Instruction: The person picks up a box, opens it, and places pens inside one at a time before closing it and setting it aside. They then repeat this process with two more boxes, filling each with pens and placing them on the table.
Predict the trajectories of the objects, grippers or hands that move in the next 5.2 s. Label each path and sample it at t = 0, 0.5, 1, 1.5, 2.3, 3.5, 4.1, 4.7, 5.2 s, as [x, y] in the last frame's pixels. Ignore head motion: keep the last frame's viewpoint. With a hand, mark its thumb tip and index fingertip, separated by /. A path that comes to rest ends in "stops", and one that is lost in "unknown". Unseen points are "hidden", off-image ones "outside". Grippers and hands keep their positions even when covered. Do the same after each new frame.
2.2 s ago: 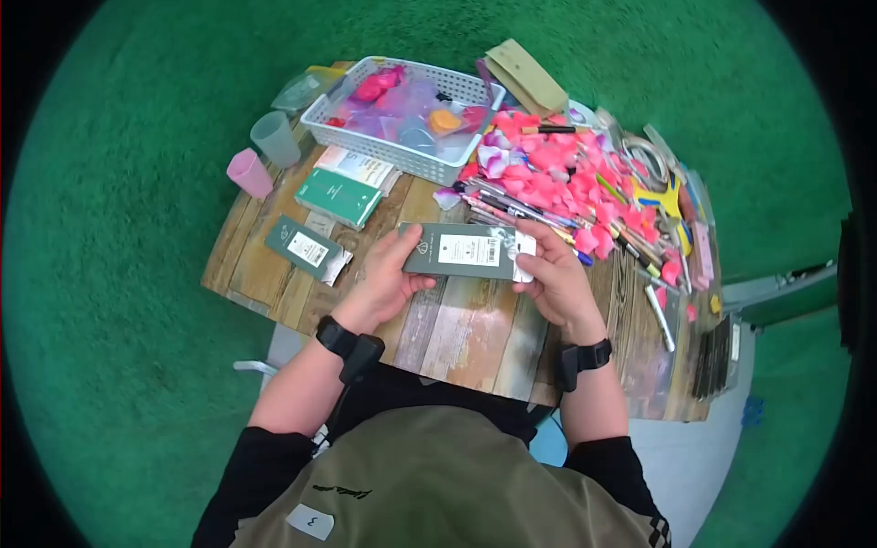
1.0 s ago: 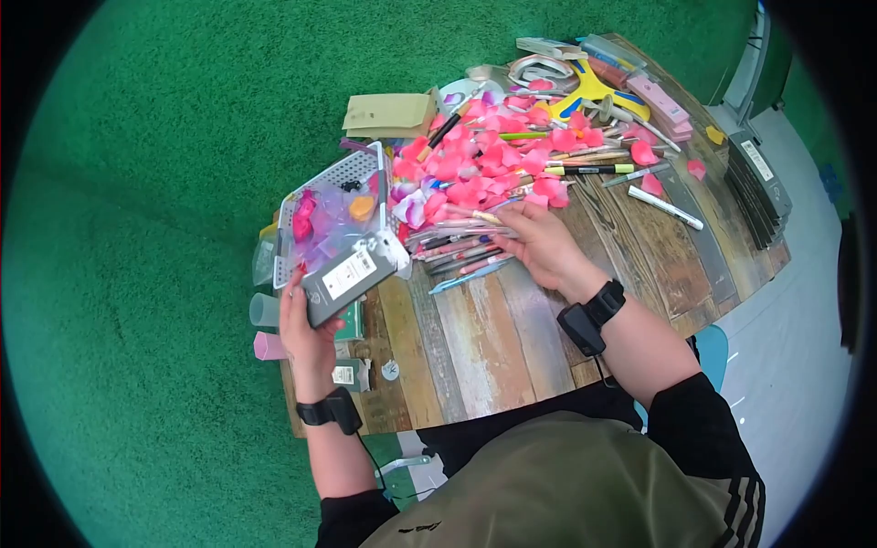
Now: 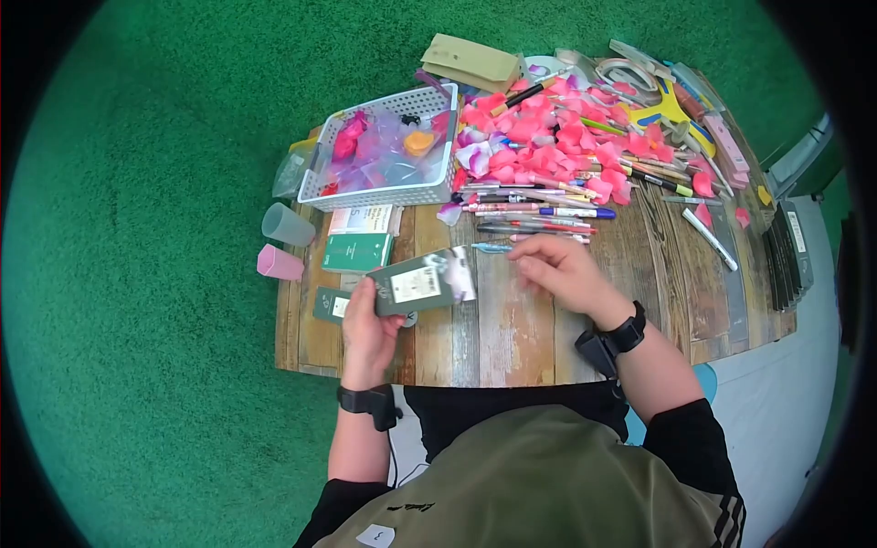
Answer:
dark green pen box with white label: [418, 284] [462, 297] [455, 291] [463, 304] [438, 293] [459, 292] [360, 250] [357, 253] [353, 253]
dark green pen box with white label: [334, 306] [334, 306] [334, 306] [334, 306] [334, 306] [334, 306] [334, 306] [334, 306] [353, 319]
left hand: [363, 280]/[383, 271] [415, 282]/[439, 279] [400, 278]/[420, 271] [407, 281]/[421, 271] [389, 292]/[399, 279] [396, 295]/[388, 272] [330, 254]/[303, 239] [366, 280]/[339, 252] [364, 351]/[348, 298]
right hand: [520, 266]/[509, 256] [510, 302]/[483, 257] [504, 314]/[504, 302] [514, 334]/[507, 318] [528, 263]/[522, 258] [510, 271]/[504, 258] [502, 288]/[493, 274] [501, 290]/[498, 285] [500, 293]/[497, 288]

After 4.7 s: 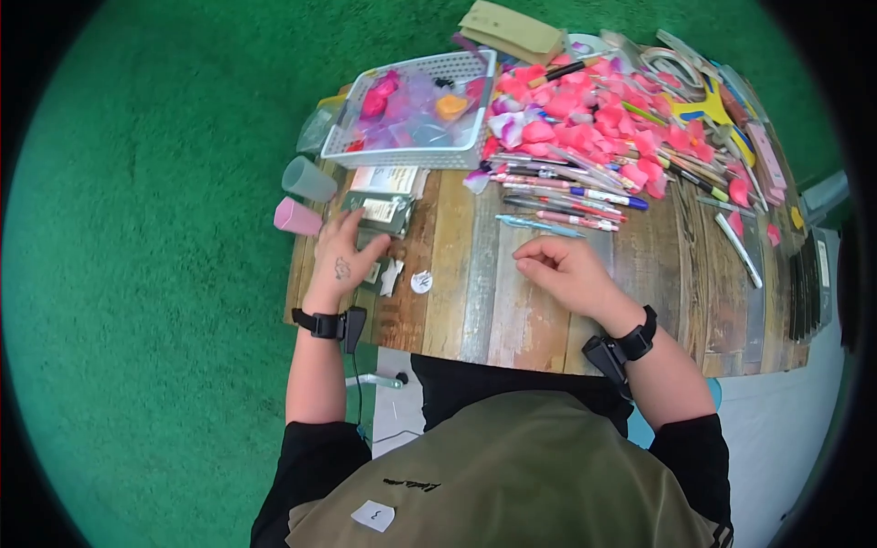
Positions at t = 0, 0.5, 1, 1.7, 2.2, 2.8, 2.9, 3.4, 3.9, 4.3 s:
dark green pen box with white label: [371, 274] [364, 280] [426, 299] [468, 327] [459, 320] [386, 213] [391, 214] [386, 209] [370, 210] [370, 210]
dark green pen box with white label: [824, 274] [824, 274] [824, 274] [824, 274] [824, 274] [824, 274] [824, 274] [824, 274] [828, 268] [579, 243]
left hand: [383, 241]/[358, 211] [374, 314]/[363, 258] [437, 325]/[439, 270] [487, 349]/[482, 292] [484, 336]/[464, 274] [379, 235]/[395, 188] [383, 238]/[400, 192] [388, 246]/[390, 181] [433, 294]/[423, 238] [506, 213]/[530, 207]
right hand: [521, 267]/[519, 261] [520, 270]/[517, 265] [514, 285]/[503, 264] [505, 339]/[510, 307] [494, 338]/[488, 303] [580, 348]/[580, 340] [598, 354]/[597, 345] [825, 304]/[836, 296] [820, 295]/[840, 279] [604, 298]/[613, 223]

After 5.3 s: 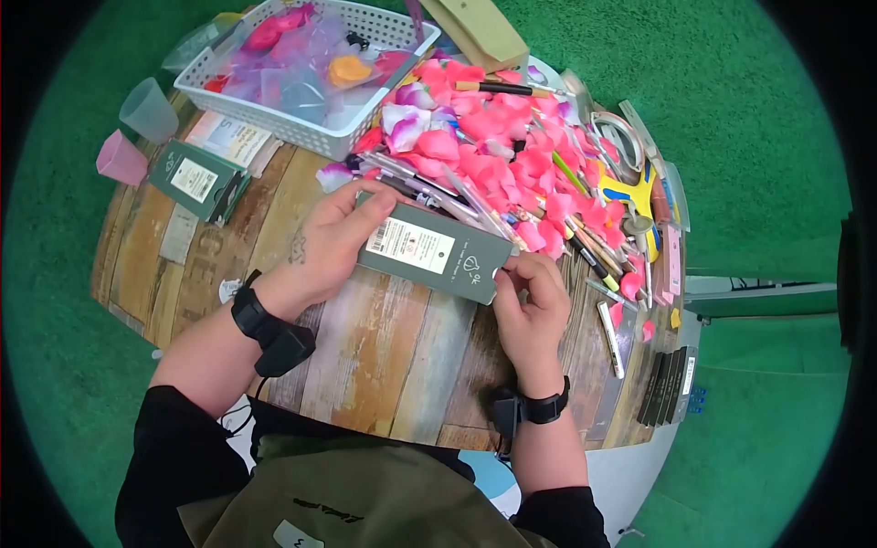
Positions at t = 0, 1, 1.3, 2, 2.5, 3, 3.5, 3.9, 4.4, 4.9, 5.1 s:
dark green pen box with white label: [432, 251] [318, 169] [207, 260] [233, 298] [240, 308] [303, 343] [317, 335] [189, 234] [195, 169] stops
bunch of black, purple and white pens: hidden [477, 252] [452, 284] [424, 304] [436, 300] stops
left hand: [386, 198]/[401, 203] [200, 76]/[263, 52] [142, 253]/[172, 234] [172, 280]/[197, 269] [179, 285]/[204, 274] [229, 297]/[247, 290] [232, 326]/[238, 297] [152, 239]/[128, 205] [191, 186]/[188, 155] [362, 348]/[367, 347] [440, 340]/[444, 345]
right hand: [499, 278]/[504, 262] [549, 266]/[521, 254] [498, 279]/[488, 274] [391, 384]/[386, 368] [407, 358]/[398, 328] [382, 393]/[370, 335] [398, 360]/[396, 345] [391, 381]/[385, 361] [390, 375]/[385, 362] [409, 346]/[408, 329] [440, 301]/[429, 299]

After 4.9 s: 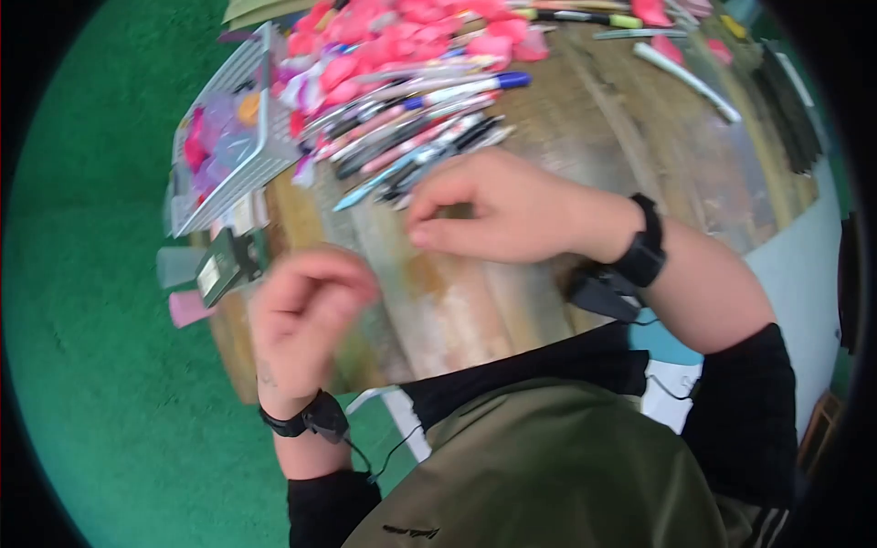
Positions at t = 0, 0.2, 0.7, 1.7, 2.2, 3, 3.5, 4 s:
dark green pen box with white label: [792, 93] [792, 93] [792, 93] [401, 149] [388, 137] [351, 137] [348, 146] [336, 180]
left hand: [336, 282]/[352, 278] [464, 213]/[485, 216] [381, 162]/[418, 135] [302, 157]/[332, 130] [284, 154]/[295, 127] [248, 173]/[283, 126] [227, 181]/[279, 124] [185, 271]/[237, 131]
right hand: [421, 245]/[421, 230] [415, 177]/[424, 185] [675, 10]/outside [388, 202]/[341, 137] [400, 91]/[382, 64] [406, 104]/[388, 75] [402, 76]/[389, 98] [395, 126]/[371, 150]

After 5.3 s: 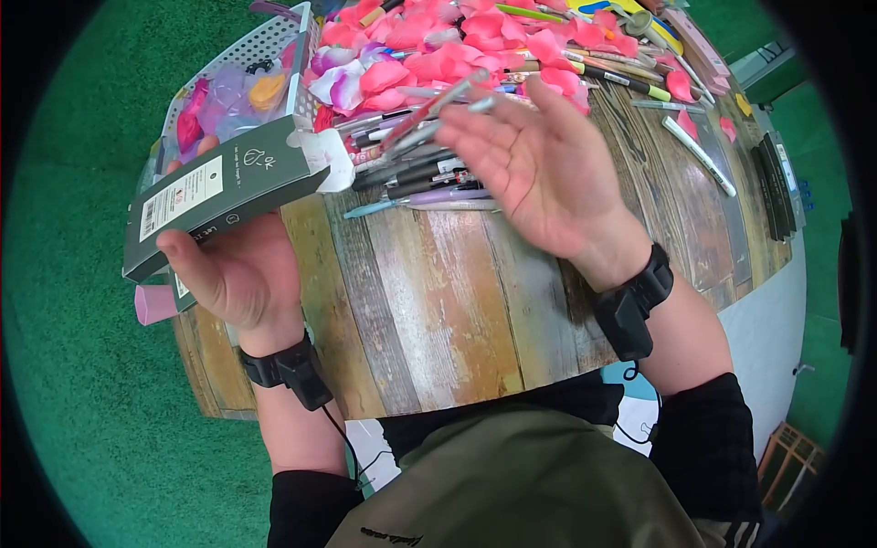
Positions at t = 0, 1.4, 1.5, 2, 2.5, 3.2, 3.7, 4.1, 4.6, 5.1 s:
dark green pen box with white label: [222, 190] [347, 143] [351, 148] [357, 139] [356, 135] [349, 129] [364, 132] [390, 143] [382, 132] [196, 201]
bunch of grey, red and white pens: [425, 119] [463, 123] stops
left hand: [150, 244]/[175, 160] [335, 179]/[305, 125] [342, 188]/[330, 125] [379, 214]/[338, 117] [398, 238]/[335, 113] [391, 230]/[335, 119] [391, 240]/[358, 129] [424, 259]/[388, 138] [396, 244]/[388, 146] [256, 274]/[194, 197]
right hand: [539, 79]/[469, 95] [435, 213]/[411, 166] [439, 209]/[413, 153] [443, 206]/[420, 164] [441, 206]/[436, 178] [440, 206]/[450, 180] [440, 226]/[427, 163] [432, 239]/[420, 189] [431, 234]/[418, 199] [450, 206]/[425, 137]

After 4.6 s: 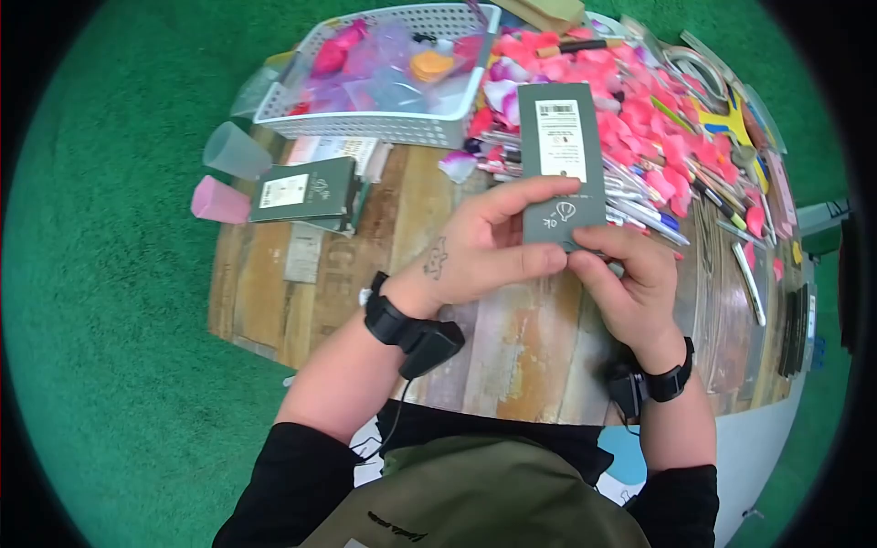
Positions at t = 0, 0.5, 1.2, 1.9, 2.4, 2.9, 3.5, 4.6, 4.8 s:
dark green pen box with white label: [562, 164] [363, 125] [302, 173] stops
dark green pen box with number 3 sticker: [809, 326] [809, 326] [809, 326] [815, 289] [811, 318] [543, 230] [530, 187] [668, 215] [622, 186]
left hand: [554, 259]/[570, 181] [424, 225]/[379, 121] [327, 220]/[331, 205] [553, 296]/[538, 306] [557, 312]/[542, 324] [501, 190]/[546, 193] [468, 157]/[506, 157] [607, 86]/[568, 62] [470, 40]/[464, 27]
right hand: [568, 263]/[574, 232] [591, 248]/[600, 188] [562, 270]/[556, 235] [808, 283]/[831, 271] [799, 329]/[820, 323] [576, 282]/[577, 201] [625, 185]/[611, 143] [637, 169]/[595, 165] [641, 167]/[605, 162]

